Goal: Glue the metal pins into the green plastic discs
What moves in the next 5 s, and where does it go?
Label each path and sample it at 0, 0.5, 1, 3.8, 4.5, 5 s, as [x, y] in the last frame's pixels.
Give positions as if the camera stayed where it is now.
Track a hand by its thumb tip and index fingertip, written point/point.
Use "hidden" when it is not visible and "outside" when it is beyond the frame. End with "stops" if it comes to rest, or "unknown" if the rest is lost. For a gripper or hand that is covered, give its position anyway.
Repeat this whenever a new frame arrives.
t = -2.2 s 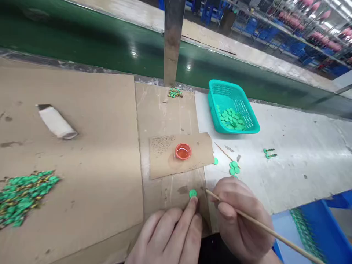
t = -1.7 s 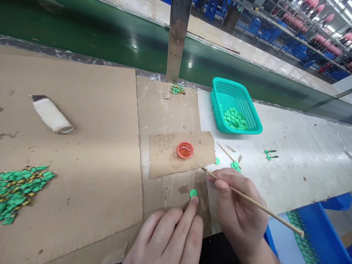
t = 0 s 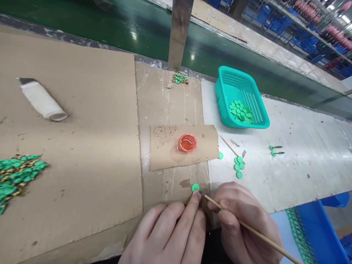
wooden glue applicator stick: [252, 230] [254, 229] [295, 199] [273, 227] [267, 230] [265, 228]
right hand: [223, 207]/[218, 211] [222, 206]/[217, 208] [239, 182]/[237, 189] [224, 199]/[219, 207] [217, 199]/[212, 199] [219, 201]/[213, 204]

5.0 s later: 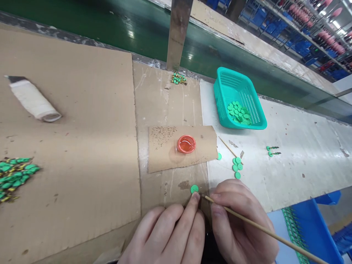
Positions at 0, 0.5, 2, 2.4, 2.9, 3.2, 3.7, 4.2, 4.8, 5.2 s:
wooden glue applicator stick: [264, 230] [267, 217] [288, 226] [233, 218] [251, 243] [256, 259] [250, 263] [244, 208] [268, 193] [268, 197]
small green and gold pin piece: hidden hidden hidden hidden [188, 229] [216, 247] [211, 259] [200, 202] hidden hidden
right hand: [218, 203]/[213, 206] [214, 197]/[208, 197] [230, 202]/[231, 199] [211, 199]/[204, 207] [215, 225]/[218, 227] [223, 241]/[226, 256] [221, 239]/[225, 256] [245, 199]/[239, 188] [252, 198]/[283, 200] [250, 204]/[278, 199]

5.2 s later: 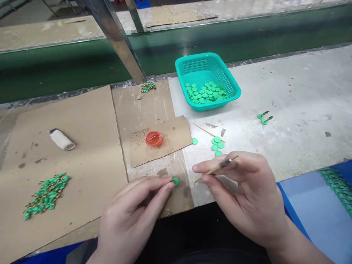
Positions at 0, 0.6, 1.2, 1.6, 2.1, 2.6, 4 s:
wooden glue applicator stick: [217, 169] [194, 164] [181, 166] [178, 166] [164, 174] [196, 172] [227, 161]
left hand: [170, 186]/[171, 186] [165, 192]/[171, 186] [165, 191]/[173, 187] [165, 192]/[173, 188] [164, 191]/[172, 187] [168, 191]/[173, 187] [163, 188]/[168, 190]
right hand: [205, 179]/[215, 169] [192, 179]/[185, 177] [183, 180]/[175, 183] [181, 181]/[171, 181] [179, 180]/[169, 191] [189, 184]/[181, 187] [206, 172]/[204, 178]

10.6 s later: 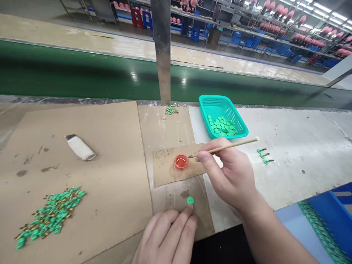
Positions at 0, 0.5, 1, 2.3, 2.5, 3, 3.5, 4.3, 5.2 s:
wooden glue applicator stick: [224, 147] [203, 145] [214, 148] [239, 214] [239, 213] [237, 211] [223, 180] [207, 146] [234, 164]
right hand: [202, 151]/[199, 158] [186, 152]/[190, 165] [190, 156]/[191, 164] [206, 203]/[200, 209] stops

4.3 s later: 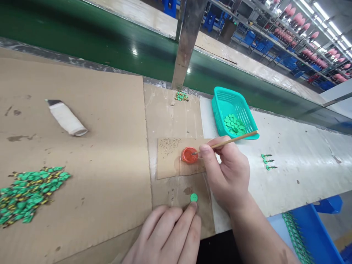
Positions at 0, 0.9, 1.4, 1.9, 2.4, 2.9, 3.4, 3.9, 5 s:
wooden glue applicator stick: [227, 142] [250, 166] [260, 223] [256, 217] [239, 236] [224, 210] [228, 212] [251, 189] [259, 195]
left hand: [183, 227]/[196, 218] [219, 251]/[206, 222] [186, 234]/[197, 217] [188, 239]/[198, 220] [184, 236]/[197, 220] [181, 231]/[197, 223] [182, 236]/[187, 233] [207, 207]/[198, 209] [202, 210]/[203, 209]
right hand: [203, 146]/[202, 155] [223, 166]/[222, 170] [216, 204]/[213, 214] [217, 203]/[211, 209] [218, 220]/[214, 221] [209, 202]/[202, 200] [218, 209]/[210, 201] [246, 198]/[256, 188] [251, 198]/[256, 200]

